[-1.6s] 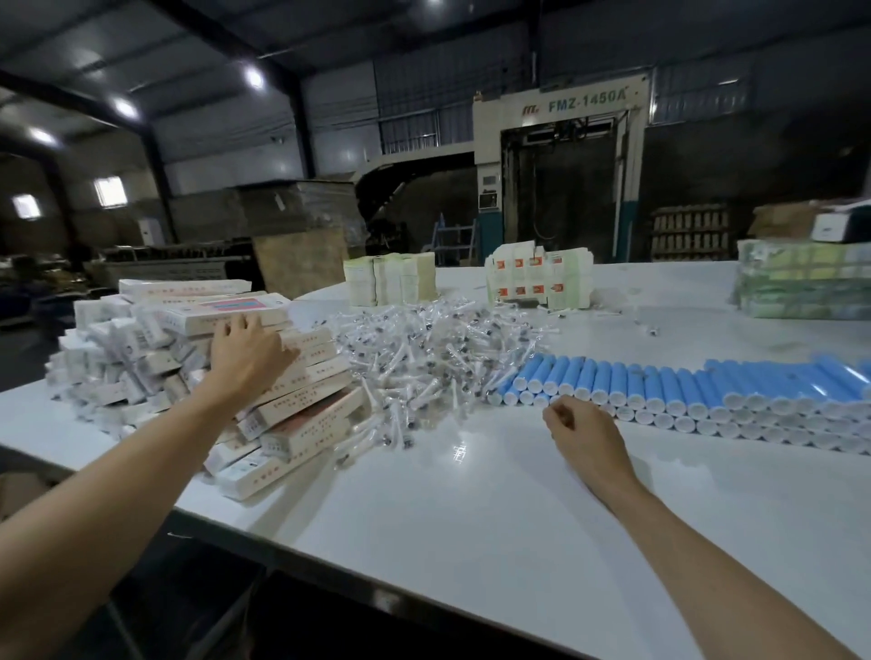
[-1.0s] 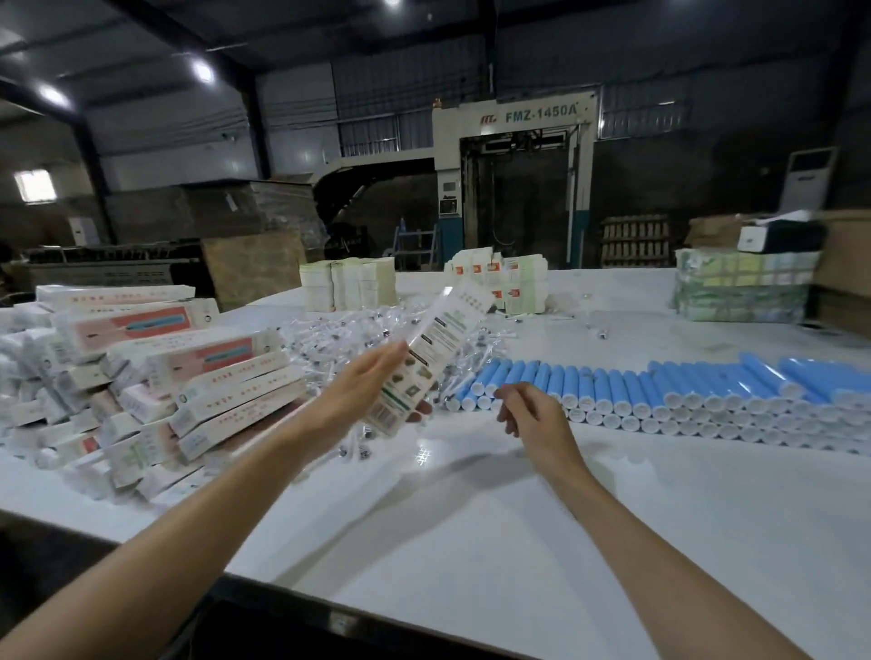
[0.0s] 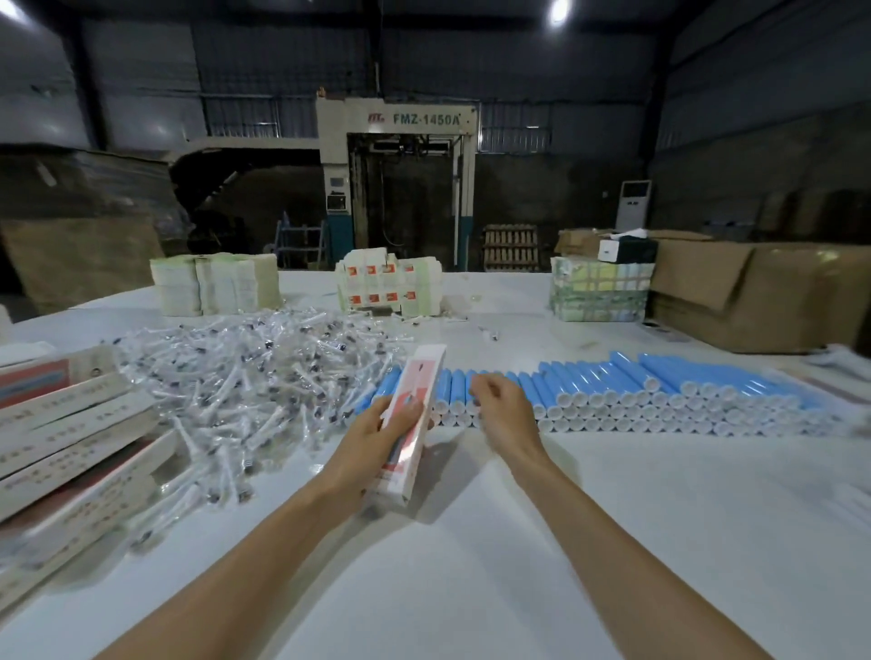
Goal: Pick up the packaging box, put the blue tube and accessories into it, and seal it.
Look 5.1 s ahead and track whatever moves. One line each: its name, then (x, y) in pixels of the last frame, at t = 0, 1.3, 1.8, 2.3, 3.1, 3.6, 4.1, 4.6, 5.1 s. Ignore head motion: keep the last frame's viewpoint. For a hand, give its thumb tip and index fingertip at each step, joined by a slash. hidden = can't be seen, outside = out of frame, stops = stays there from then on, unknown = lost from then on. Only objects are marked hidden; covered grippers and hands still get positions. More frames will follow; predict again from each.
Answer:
white and pink toothbrush box: (407, 426) (428, 432) (439, 439) (442, 440) (344, 384) (249, 375) (338, 385) (450, 453) (448, 452)
blue toothbrush handle tube: hidden (525, 305) (456, 299) (454, 342) hidden hidden hidden hidden hidden
brush head in clear wrapper: hidden hidden hidden hidden hidden hidden (418, 367) (499, 321) (480, 342)
left hand: (415, 397)/(419, 395) (440, 416)/(431, 399) (455, 421)/(441, 391) (459, 426)/(445, 393) (355, 366)/(344, 352) (251, 352)/(245, 351) (347, 366)/(340, 360) (476, 440)/(455, 415) (476, 442)/(433, 364)
right hand: (474, 378)/(469, 391) (519, 326)/(518, 318) (444, 319)/(455, 292) (430, 339)/(447, 319) (410, 398)/(397, 396) (301, 428)/(304, 422) (429, 379)/(425, 348) (497, 325)/(527, 282) (475, 342)/(494, 321)

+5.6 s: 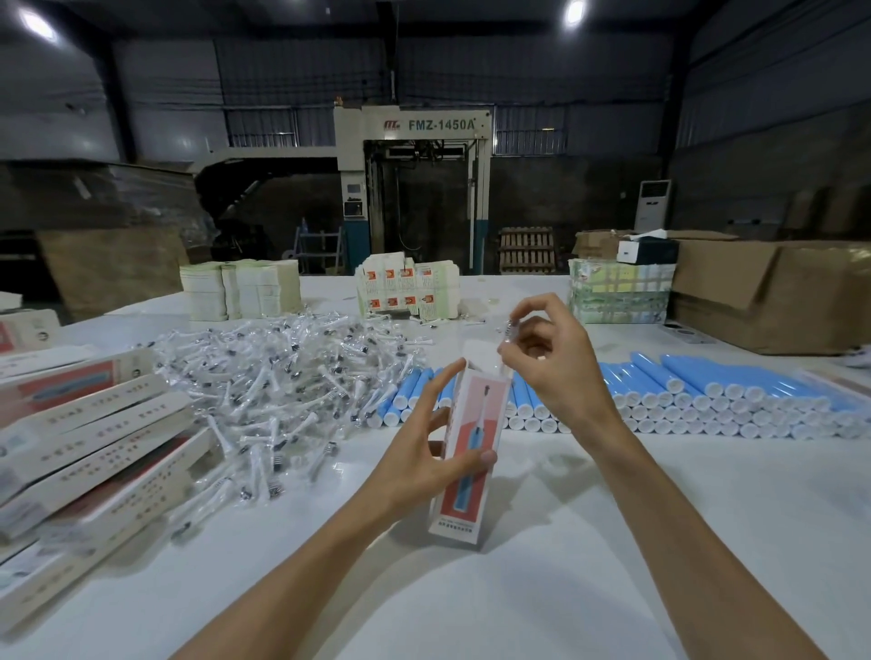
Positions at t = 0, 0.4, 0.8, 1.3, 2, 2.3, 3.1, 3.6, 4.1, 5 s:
white and pink toothbrush box: (470, 455) (472, 454) (468, 454) (453, 442) (470, 471) (468, 467) (476, 493) stops
brush head in clear wrapper: (506, 348) (510, 337) (487, 356) hidden hidden hidden hidden hidden hidden hidden
left hand: (497, 444)/(456, 356) (499, 447)/(459, 357) (498, 444)/(456, 357) (479, 432)/(431, 355) (487, 455)/(457, 386) (488, 433)/(465, 384) (499, 457)/(476, 407) (505, 449)/(477, 402) (509, 452)/(473, 386) (499, 444)/(472, 388)
right hand: (503, 344)/(514, 321) (514, 321)/(537, 306) (485, 358)/(485, 350) (474, 383)/(487, 347) (475, 404)/(471, 392) (485, 400)/(477, 397) (503, 400)/(489, 402) (497, 389)/(491, 392) (504, 402)/(494, 402) (488, 399)/(481, 396)

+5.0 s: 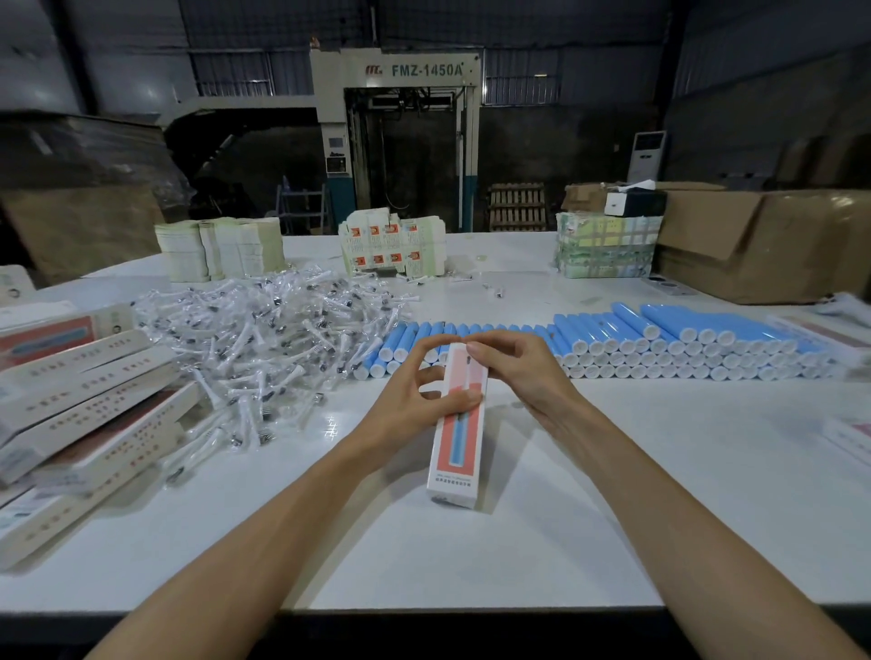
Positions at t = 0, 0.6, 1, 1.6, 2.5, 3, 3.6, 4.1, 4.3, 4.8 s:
white and pink toothbrush box: (459, 425) (457, 407) (475, 379) outside outside hidden hidden hidden hidden hidden
white and pink toothbrush box: (60, 337) (60, 337) (60, 337) (60, 337) (60, 337) (60, 337) (21, 343) (51, 340) (71, 336) (350, 285)
left hand: (479, 386)/(453, 335) (460, 377)/(419, 349) (477, 385)/(444, 359) (469, 399)/(473, 372) (462, 391)/(468, 382) (392, 375)/(391, 366) (106, 350)/(62, 363) (119, 348)/(79, 342) (118, 337)/(95, 339) (325, 339)/(310, 274)
right hand: (469, 345)/(462, 343) (466, 345)/(477, 328) (488, 414)/(493, 365) (870, 428)/outside (720, 380)/(722, 371) (452, 389)/(451, 399) (442, 390)/(442, 400) (441, 390)/(440, 402) (438, 391)/(438, 402) (432, 381)/(429, 391)

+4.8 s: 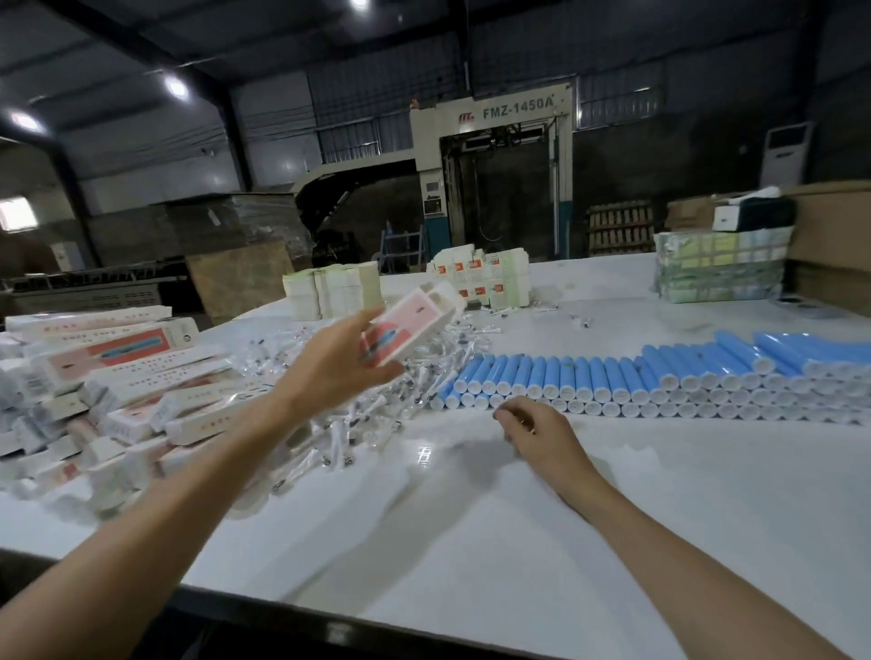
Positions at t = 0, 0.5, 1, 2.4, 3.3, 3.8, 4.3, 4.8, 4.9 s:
white and pink toothbrush box: (404, 327) (518, 413) (502, 411) (519, 429) (479, 415) (482, 420) (484, 424) (514, 427) (516, 426)
brush head in clear wrapper: hidden hidden hidden hidden hidden hidden (418, 373) (571, 324) (565, 328)
left hand: (397, 371)/(387, 314) (534, 386)/(530, 389) (499, 386)/(504, 391) (527, 392)/(533, 383) (491, 380)/(494, 381) unknown
right hand: (498, 413)/(495, 423) (542, 386)/(529, 391) (646, 358)/(654, 355) (563, 330)/(583, 264) (519, 361)/(515, 343) unknown

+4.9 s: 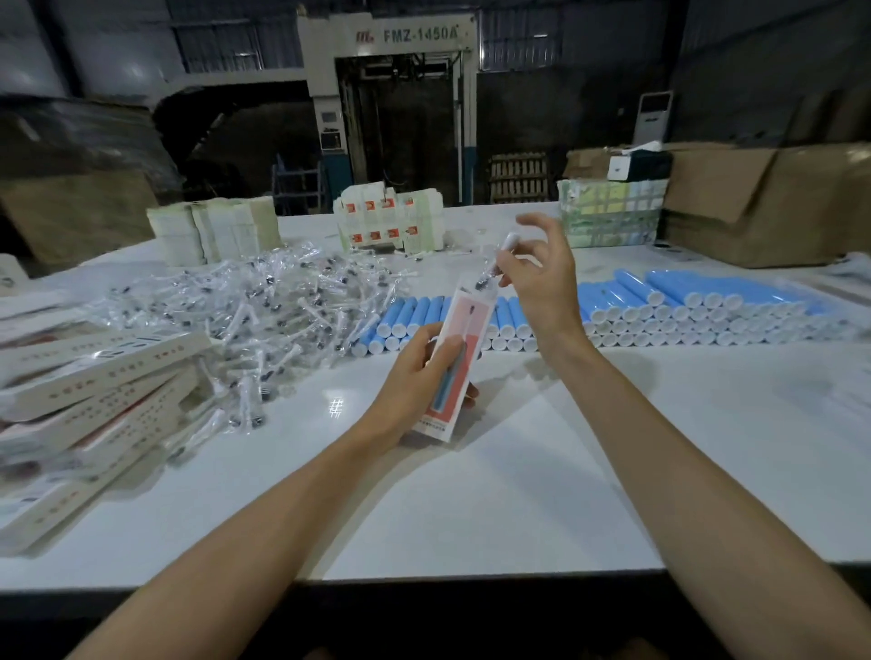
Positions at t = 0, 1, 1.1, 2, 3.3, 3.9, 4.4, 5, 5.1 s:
white and pink toothbrush box: (453, 365) (468, 346) (463, 338) (479, 363) (475, 377) (469, 374) (467, 377) (463, 351) (448, 329)
left hand: (455, 334)/(460, 331) (466, 316)/(471, 320) (460, 313)/(464, 314) (481, 324)/(465, 291) (487, 331)/(469, 297) (486, 333)/(469, 288) (481, 333)/(470, 293) (455, 320)/(423, 305) (447, 315)/(410, 306)
right hand: (502, 255)/(512, 228) (471, 297)/(469, 280) (471, 299)/(472, 265) (483, 304)/(483, 296) (498, 282)/(486, 300) (505, 305)/(488, 302) (490, 310)/(480, 300) (455, 318)/(471, 298) (431, 361)/(452, 317)

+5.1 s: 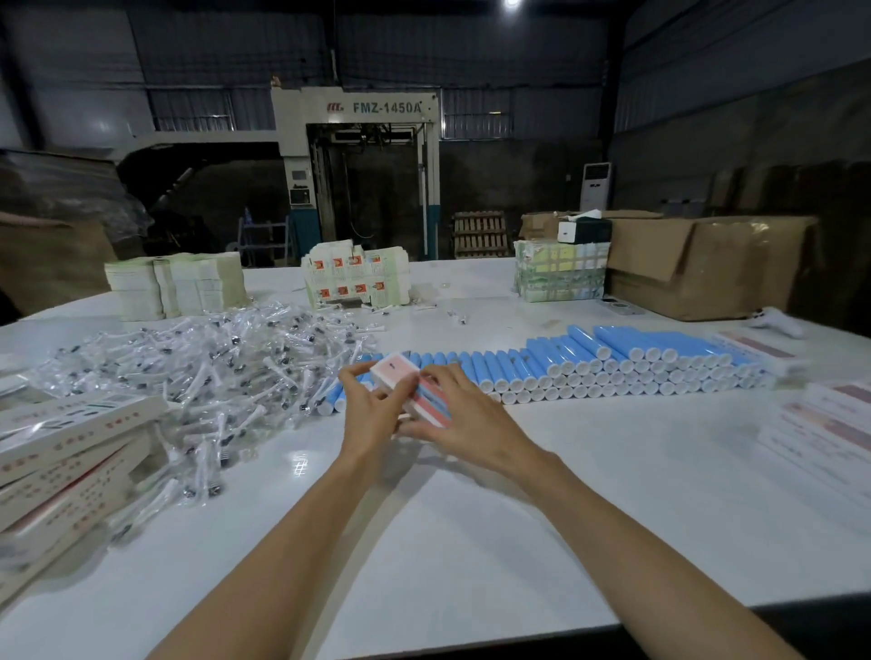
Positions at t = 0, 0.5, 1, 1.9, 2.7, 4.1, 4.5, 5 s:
white and pink toothbrush box: (415, 389) (521, 388) (858, 417) outside hidden hidden hidden hidden
white and pink toothbrush box: (79, 435) (79, 435) (79, 435) (79, 435) (79, 435) (339, 399) (426, 422) (396, 415)
left hand: (414, 375)/(378, 366) (447, 386)/(426, 370) (456, 401)/(441, 374) (451, 411)/(455, 392) (428, 393)/(424, 392) (368, 400)/(329, 368) (423, 386)/(425, 386) (401, 395)/(404, 395)
right hand: (399, 421)/(419, 376) (518, 409)/(531, 379) (813, 415)/(832, 384) (798, 443)/(809, 410) (434, 396)/(424, 404) (395, 377)/(386, 388) (423, 381)/(425, 374) (519, 348)/(524, 345)

